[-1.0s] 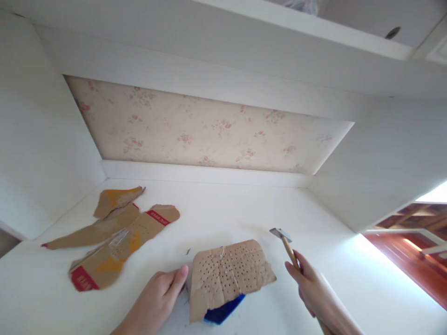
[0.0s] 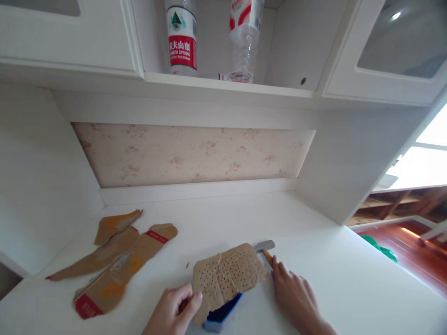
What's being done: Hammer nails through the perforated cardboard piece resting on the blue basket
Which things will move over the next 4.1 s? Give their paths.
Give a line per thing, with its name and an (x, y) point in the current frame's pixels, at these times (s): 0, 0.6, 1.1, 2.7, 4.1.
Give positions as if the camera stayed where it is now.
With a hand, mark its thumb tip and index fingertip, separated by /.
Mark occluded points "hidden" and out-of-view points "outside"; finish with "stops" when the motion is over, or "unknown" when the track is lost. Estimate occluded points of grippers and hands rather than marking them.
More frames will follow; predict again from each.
perforated cardboard piece: (226, 277) (210, 232) (209, 225) (220, 237) (220, 237)
left hand: (203, 292)/(185, 315) (182, 243)/(177, 251) (190, 232)/(183, 246) (196, 235)/(191, 243) unknown
right hand: (286, 279)/(272, 258) (271, 256)/(269, 257) (283, 220)/(281, 232) (277, 225)/(276, 237) (277, 225)/(275, 235)

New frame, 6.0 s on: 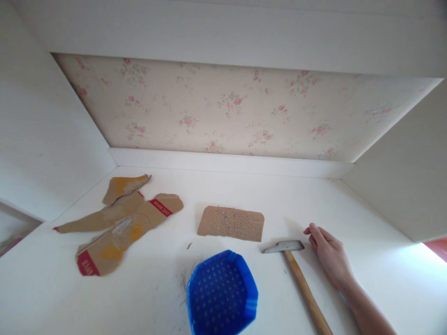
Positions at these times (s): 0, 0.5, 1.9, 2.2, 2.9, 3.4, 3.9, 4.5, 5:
perforated cardboard piece: (231, 223) (231, 223) (228, 206) (227, 206) (231, 216) (231, 211) (235, 220) stops
right hand: (310, 225)/(305, 235) (312, 223)/(306, 234) (272, 226)/(266, 225) (256, 203)/(243, 201) (250, 211)/(240, 207) (249, 209)/(238, 214) (243, 216)/(234, 213) (240, 218)/(231, 216) (240, 219)/(231, 221)

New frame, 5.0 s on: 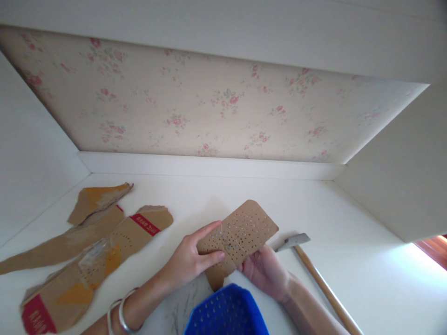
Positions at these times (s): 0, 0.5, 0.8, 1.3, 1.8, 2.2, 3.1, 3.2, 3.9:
perforated cardboard piece: (236, 239) (235, 240) (238, 241) (238, 242) (239, 242) (240, 241) (242, 242) (242, 242) (244, 245)
left hand: (224, 253)/(221, 222) (224, 254)/(222, 223) (225, 257)/(223, 225) (224, 256)/(222, 225) (225, 259)/(223, 226) (225, 258)/(223, 225) (225, 259)/(223, 227) (225, 260)/(223, 227) (226, 264)/(226, 230)

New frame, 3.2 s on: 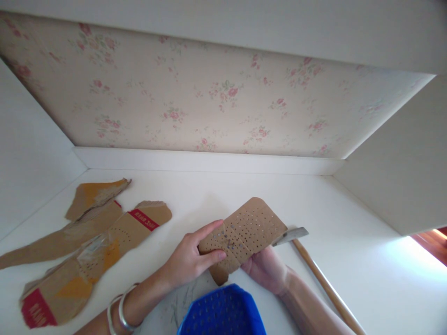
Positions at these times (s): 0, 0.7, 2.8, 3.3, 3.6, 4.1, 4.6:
perforated cardboard piece: (240, 236) (243, 240) (228, 247) (221, 239) (221, 237) (216, 226) (218, 230)
bunch of metal nails: hidden hidden (225, 212) (216, 205) (216, 205) (211, 200) (213, 202)
left hand: (223, 254)/(222, 222) (224, 258)/(224, 225) (213, 215)/(218, 220) (206, 214)/(210, 214) (207, 216)/(211, 215) (204, 217)/(207, 211) (206, 218)/(209, 211)
right hand: (244, 231)/(229, 231) (243, 238)/(230, 241) unknown

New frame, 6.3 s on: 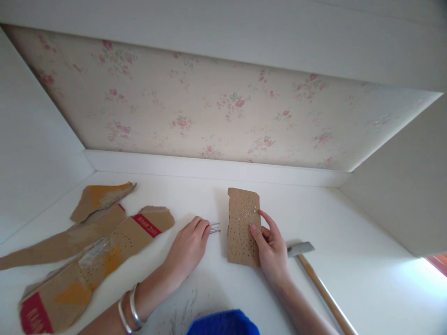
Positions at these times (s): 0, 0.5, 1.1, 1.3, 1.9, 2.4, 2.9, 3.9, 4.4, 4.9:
perforated cardboard piece: (244, 227) (242, 227) (260, 215) (259, 215) (246, 222) (245, 223) (246, 225) (260, 198) (231, 199) (243, 211)
bunch of metal nails: (214, 228) (212, 229) (214, 229) (216, 228) (215, 232) (216, 243) (215, 240) (214, 235) (207, 226) (206, 224)
left hand: (208, 227)/(210, 231) (208, 232)/(209, 228) (225, 254)/(218, 223) (217, 244)/(219, 225) (211, 236)/(218, 229) (223, 252)/(221, 229) (214, 243)/(220, 232) (211, 235)/(213, 239) (206, 229)/(209, 233) (210, 229)/(215, 227)
right hand: (254, 226)/(258, 212) (253, 226)/(259, 211) (275, 222)/(276, 214) (277, 218)/(277, 212) (258, 220)/(256, 216) (254, 223)/(254, 218) (255, 223)/(254, 219) (267, 205)/(267, 198) (244, 203)/(241, 198) (258, 216)/(253, 211)

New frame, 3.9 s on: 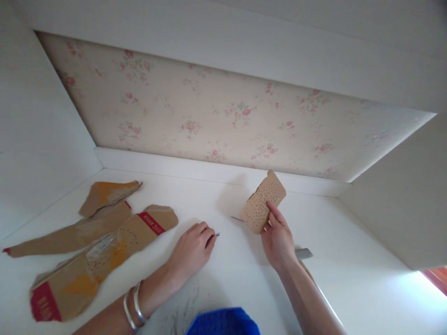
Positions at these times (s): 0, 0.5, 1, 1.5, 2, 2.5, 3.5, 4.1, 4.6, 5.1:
perforated cardboard piece: (262, 202) (233, 202) (245, 214) (246, 234) (243, 242) (239, 241) (231, 249) (251, 228) (238, 233) (241, 234)
bunch of metal nails: (216, 235) (210, 227) (209, 225) (207, 229) (214, 228) hidden hidden hidden (210, 230) (211, 228)
left hand: (213, 236)/(214, 240) (208, 230)/(211, 233) (213, 230)/(217, 229) (211, 237)/(214, 239) (218, 236)/(219, 233) (223, 240)/(225, 231) (227, 245)/(229, 247) (220, 232)/(222, 227) (229, 246)/(231, 242) (232, 246)/(230, 244)
right hand: (269, 210)/(268, 203) (247, 206)/(244, 201) (259, 219)/(255, 215) (263, 236)/(264, 223) (261, 239)/(255, 232) (258, 240)/(252, 231) (246, 259)/(245, 226) (262, 245)/(269, 222) (246, 258)/(233, 241) (242, 261)/(231, 253)

